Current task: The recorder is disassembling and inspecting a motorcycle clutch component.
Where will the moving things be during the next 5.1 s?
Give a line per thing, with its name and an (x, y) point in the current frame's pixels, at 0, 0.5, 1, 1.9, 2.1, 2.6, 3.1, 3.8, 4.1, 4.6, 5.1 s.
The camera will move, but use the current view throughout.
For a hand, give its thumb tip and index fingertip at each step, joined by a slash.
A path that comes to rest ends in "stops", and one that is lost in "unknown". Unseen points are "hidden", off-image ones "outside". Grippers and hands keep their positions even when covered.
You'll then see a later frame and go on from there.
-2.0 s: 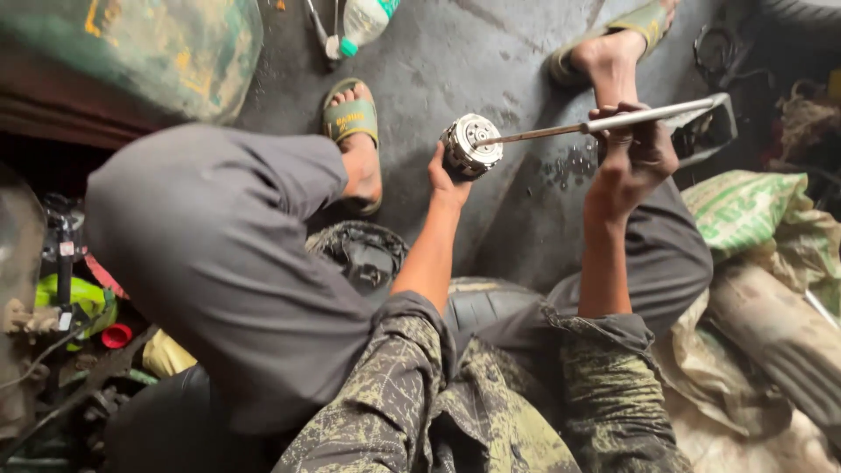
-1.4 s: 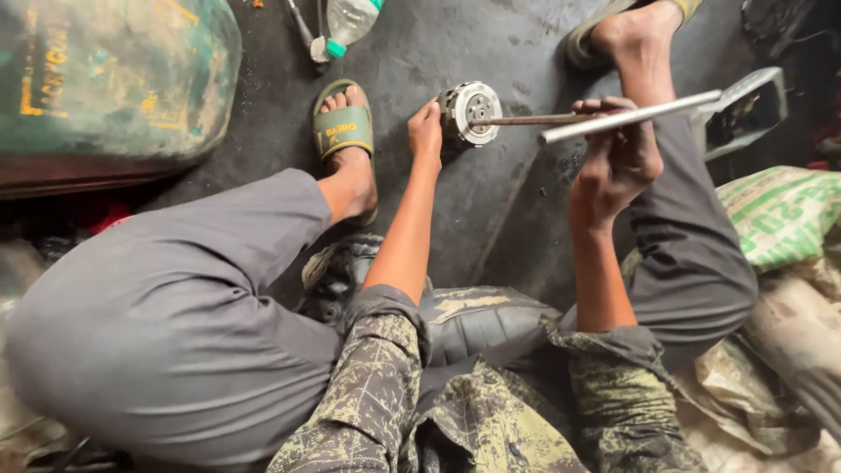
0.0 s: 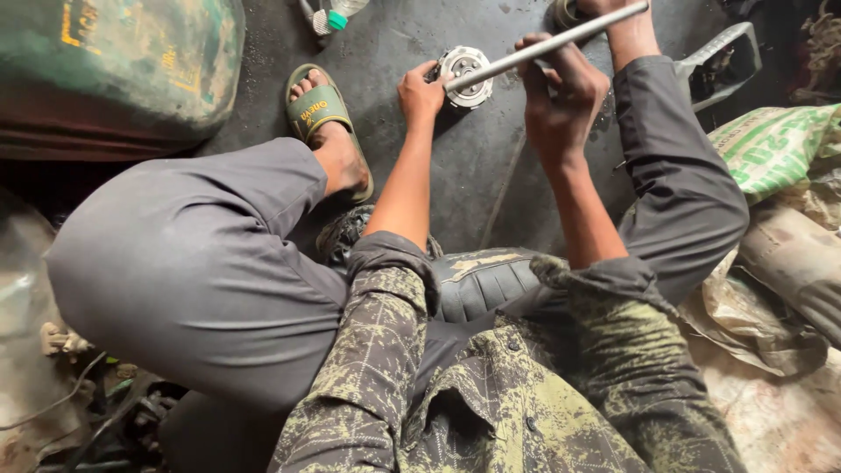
round metal clutch assembly: (464, 78) (489, 65) (489, 65) (486, 75) (490, 69) (487, 69) (480, 60) (487, 51) (482, 58) (473, 68) (469, 67)
metal T-handle socket wrench: (526, 56) (520, 34) outside (551, 32) (554, 36) (573, 22) (566, 6) outside outside (574, 15) (558, 22)
left hand: (448, 73)/(432, 62) (440, 54)/(441, 27) (554, 5)/outside (493, 107)/(457, 53) (494, 104)/(458, 51) (495, 103)/(459, 53) (488, 94)/(453, 42) (491, 91)/(457, 35) (485, 97)/(452, 44) (481, 104)/(445, 52) (480, 104)/(442, 52)
right hand: (526, 53)/(530, 34) (532, 31)/(534, 14) outside (568, 20)/(550, 13) (548, 26)/(532, 26) (611, 10)/outside outside outside outside outside outside

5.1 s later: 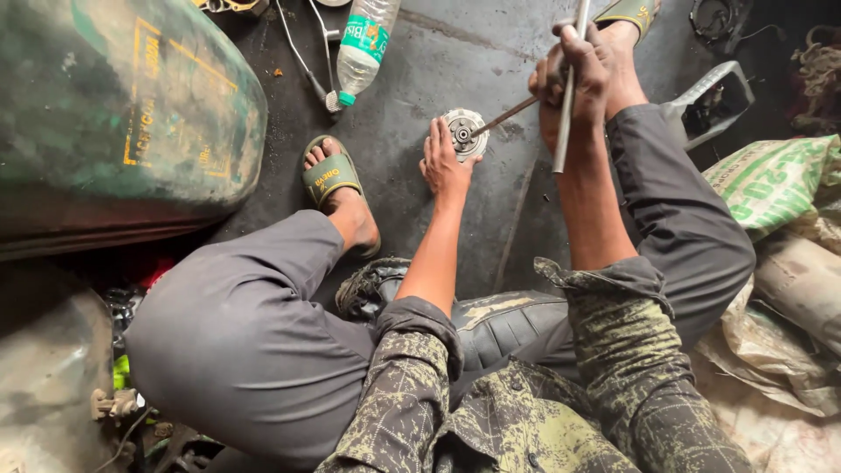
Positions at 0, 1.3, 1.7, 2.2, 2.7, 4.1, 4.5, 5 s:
metal T-handle socket wrench: (534, 100) (515, 99) (525, 62) (533, 75) (557, 84) (532, 65) (523, 80) (516, 87)
right hand: (570, 30)/(560, 26) (506, 66)/(508, 61) (471, 61)/(505, 77) (576, 59)/(550, 28) (544, 45)/(525, 32) (485, 62)/(475, 47) (571, 54)/(557, 28) (513, 69)/(488, 53)

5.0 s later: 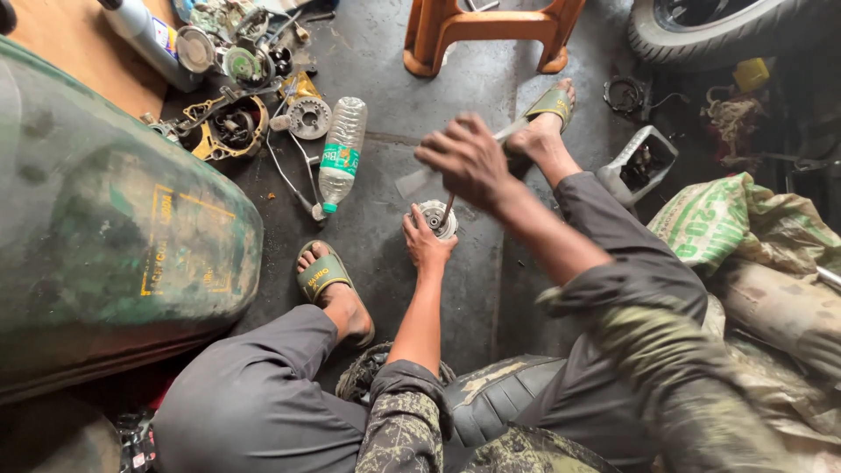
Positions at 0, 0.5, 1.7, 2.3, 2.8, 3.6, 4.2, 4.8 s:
metal T-handle socket wrench: (456, 181) (470, 181) (476, 172) (448, 180) (425, 168) (438, 170) (436, 162) (453, 166)
right hand: (450, 168)/(427, 160) (472, 131)/(466, 132) (482, 133)/(472, 116) (433, 160)/(425, 144) (411, 139)/(410, 131) (430, 145)/(413, 141) (403, 152)/(429, 154) (438, 118)/(431, 119)

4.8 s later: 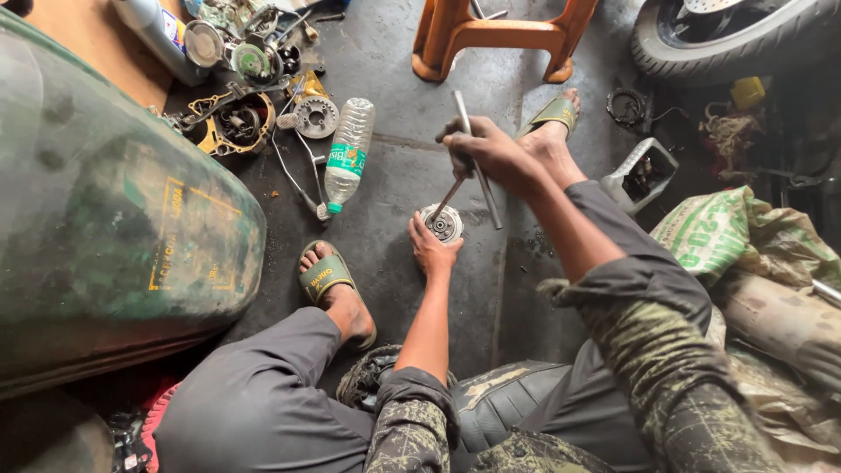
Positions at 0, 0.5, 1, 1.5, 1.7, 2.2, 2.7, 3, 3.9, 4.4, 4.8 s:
metal T-handle socket wrench: (465, 173) (458, 175) (491, 178) (491, 178) (478, 188) (469, 154) (463, 162) (464, 177) (491, 156) (490, 179) (500, 174)
right hand: (453, 126)/(445, 126) (438, 152)/(431, 142) (519, 141)/(501, 156) (531, 134)/(508, 154) (513, 152)/(496, 167) (515, 109)/(473, 112) (457, 152)/(452, 149) (436, 160)/(443, 140) (494, 132)/(487, 112) (510, 137)/(489, 148) (517, 169)/(524, 151)

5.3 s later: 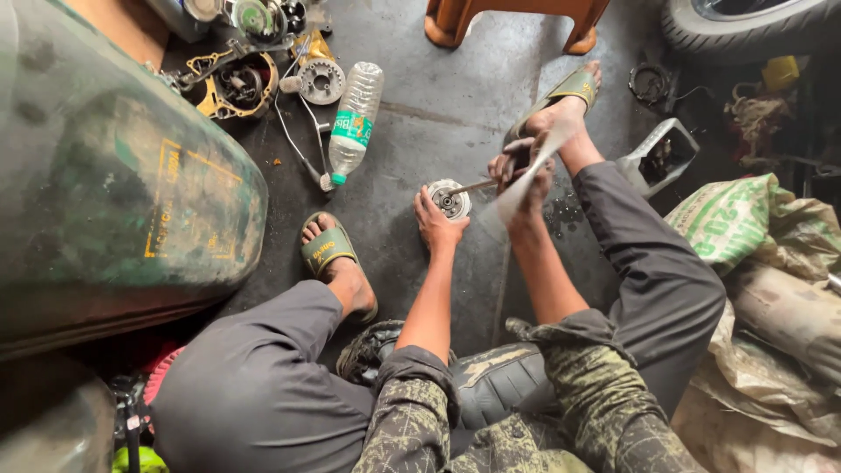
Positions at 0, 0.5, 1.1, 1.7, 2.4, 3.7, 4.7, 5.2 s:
metal T-handle socket wrench: (502, 180) (518, 180) (517, 152) (505, 167) (499, 160) (524, 154) (509, 170) (508, 172)
right hand: (543, 142)/(518, 156) (554, 168)/(535, 151) (547, 145)/(535, 131) (555, 141)/(526, 151) (498, 142)/(493, 156) (571, 116)/(554, 111) (548, 135)/(523, 146) (514, 164)/(520, 147)

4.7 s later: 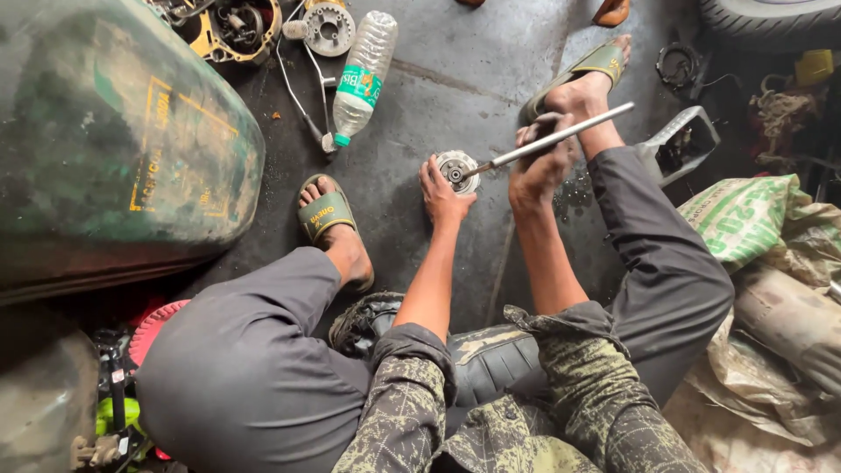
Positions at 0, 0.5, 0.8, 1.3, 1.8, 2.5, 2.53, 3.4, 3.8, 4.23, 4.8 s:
metal T-handle socket wrench: (526, 151) (526, 153) (540, 140) (517, 152) (510, 159) (505, 156) (505, 155) (502, 157) (502, 160) (502, 167) (509, 157)
right hand: (572, 118)/(543, 127) (533, 145)/(542, 128) (549, 140)/(549, 127) (522, 147)/(528, 131) (511, 152)/(517, 138) (506, 151)/(513, 133) (505, 151)/(512, 134) (504, 151)/(509, 134) (504, 153)/(510, 136) (515, 163)/(501, 148) (571, 122)/(537, 120)

